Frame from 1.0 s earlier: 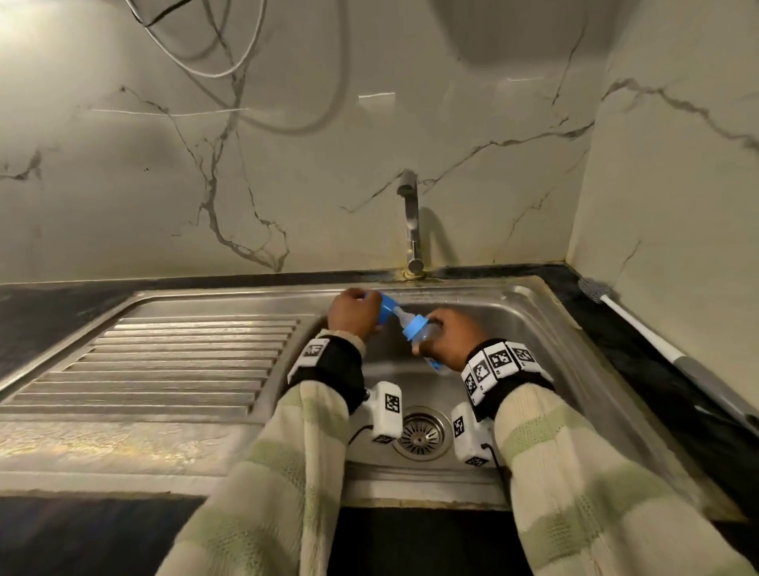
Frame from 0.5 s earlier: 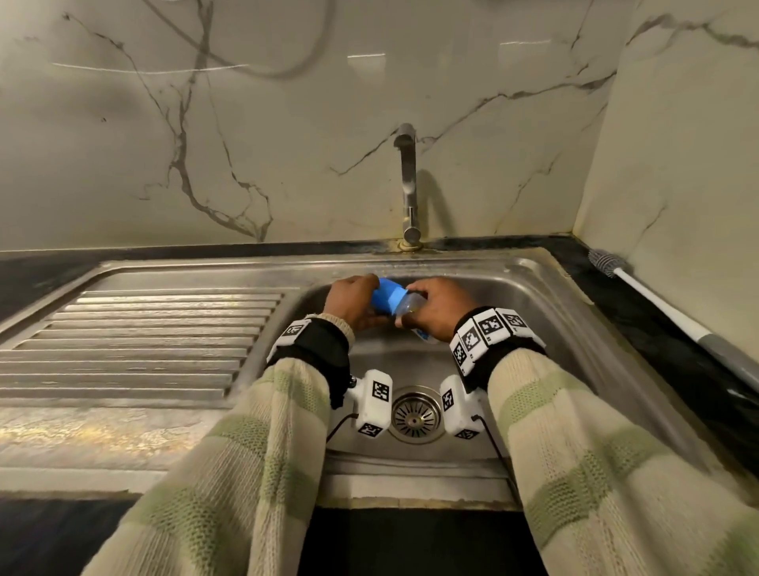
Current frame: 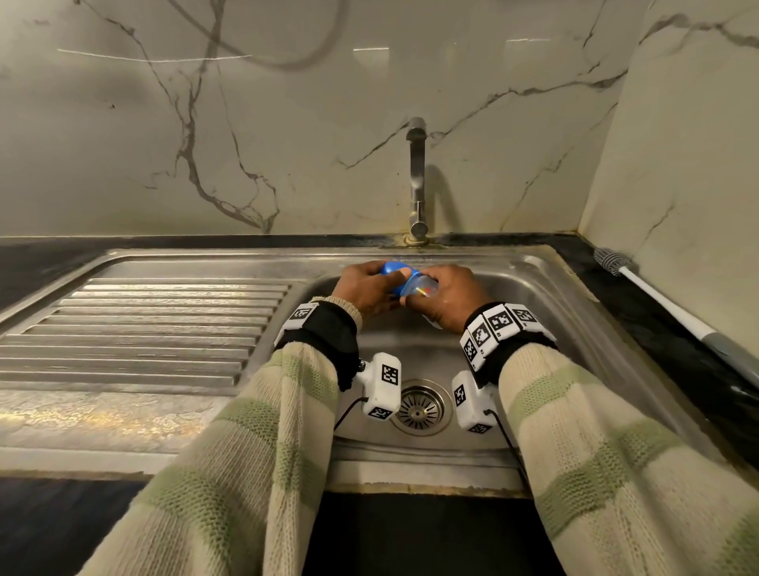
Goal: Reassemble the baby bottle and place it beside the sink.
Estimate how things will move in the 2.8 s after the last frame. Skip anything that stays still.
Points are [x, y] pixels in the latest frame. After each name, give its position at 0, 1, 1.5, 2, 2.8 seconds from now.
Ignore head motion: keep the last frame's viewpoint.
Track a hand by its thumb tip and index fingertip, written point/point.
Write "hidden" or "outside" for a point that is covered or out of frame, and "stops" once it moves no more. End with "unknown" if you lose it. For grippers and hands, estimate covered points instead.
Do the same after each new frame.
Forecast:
baby bottle with blue collar: [421, 290] [424, 307] [431, 283] [327, 257] outside
blue bottle cap: [395, 272] [419, 270] [424, 259] [323, 230] [8, 190]
left hand: [404, 274]/[400, 271] [430, 282]/[412, 271] [369, 295]/[365, 310] [201, 300]/[209, 318] outside
right hand: [403, 298]/[412, 288] [417, 302]/[427, 285] [417, 290]/[433, 277] [308, 264]/[327, 239] outside/[18, 197]

